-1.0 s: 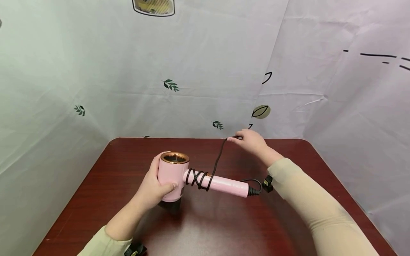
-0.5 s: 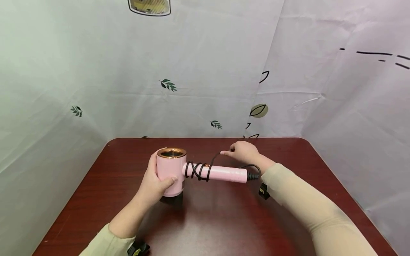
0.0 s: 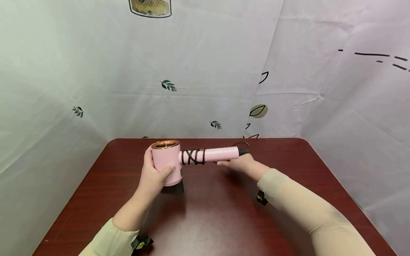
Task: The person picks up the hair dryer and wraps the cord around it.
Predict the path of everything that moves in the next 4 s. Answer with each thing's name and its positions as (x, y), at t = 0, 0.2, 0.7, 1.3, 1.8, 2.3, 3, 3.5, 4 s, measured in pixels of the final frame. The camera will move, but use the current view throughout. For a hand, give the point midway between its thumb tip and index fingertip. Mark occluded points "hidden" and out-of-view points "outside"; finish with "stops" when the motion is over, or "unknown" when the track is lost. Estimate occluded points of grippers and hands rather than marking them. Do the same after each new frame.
pink hair dryer with black cord: (184, 158) (176, 149) (166, 145) (161, 146) (163, 149) (170, 154) (180, 165) (185, 168) (187, 172)
left hand: (161, 156) (153, 152) (145, 149) (140, 148) (144, 149) (150, 153) (160, 160) (165, 164) (166, 166)
right hand: (217, 167) (221, 170) (218, 179) (211, 186) (201, 169) (201, 158) (209, 141) (218, 134) (220, 137)

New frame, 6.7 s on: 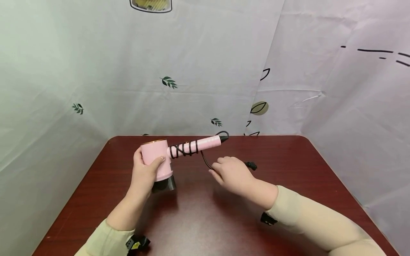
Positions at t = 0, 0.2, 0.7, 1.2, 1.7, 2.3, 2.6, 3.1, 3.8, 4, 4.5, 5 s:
pink hair dryer with black cord: (174, 151) (174, 153) (179, 158) (183, 170) (184, 175) (181, 174) (180, 174) (180, 168) (180, 167) (181, 166) (181, 164) (186, 163)
left hand: (150, 153) (151, 153) (156, 157) (162, 166) (162, 169) (159, 169) (158, 169) (157, 165) (158, 163) (159, 162) (158, 160) (163, 159)
right hand: (212, 174) (211, 172) (214, 168) (215, 169) (216, 169) (218, 167) (218, 163) (218, 160) (223, 152) (220, 157) (217, 167) (211, 170)

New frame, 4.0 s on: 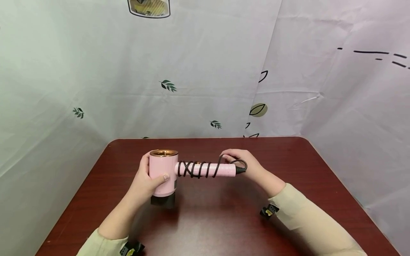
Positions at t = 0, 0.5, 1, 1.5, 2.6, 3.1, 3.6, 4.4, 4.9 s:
pink hair dryer with black cord: (181, 169) (181, 166) (186, 165) (189, 163) (195, 160) (197, 160) (198, 162) (197, 166) hidden
left hand: (159, 165) (158, 164) (163, 162) (167, 161) (175, 160) (177, 160) (181, 160) (181, 162) unknown
right hand: (219, 159) (217, 169) (211, 172) (208, 169) (203, 168) (200, 170) (199, 169) (198, 180) unknown

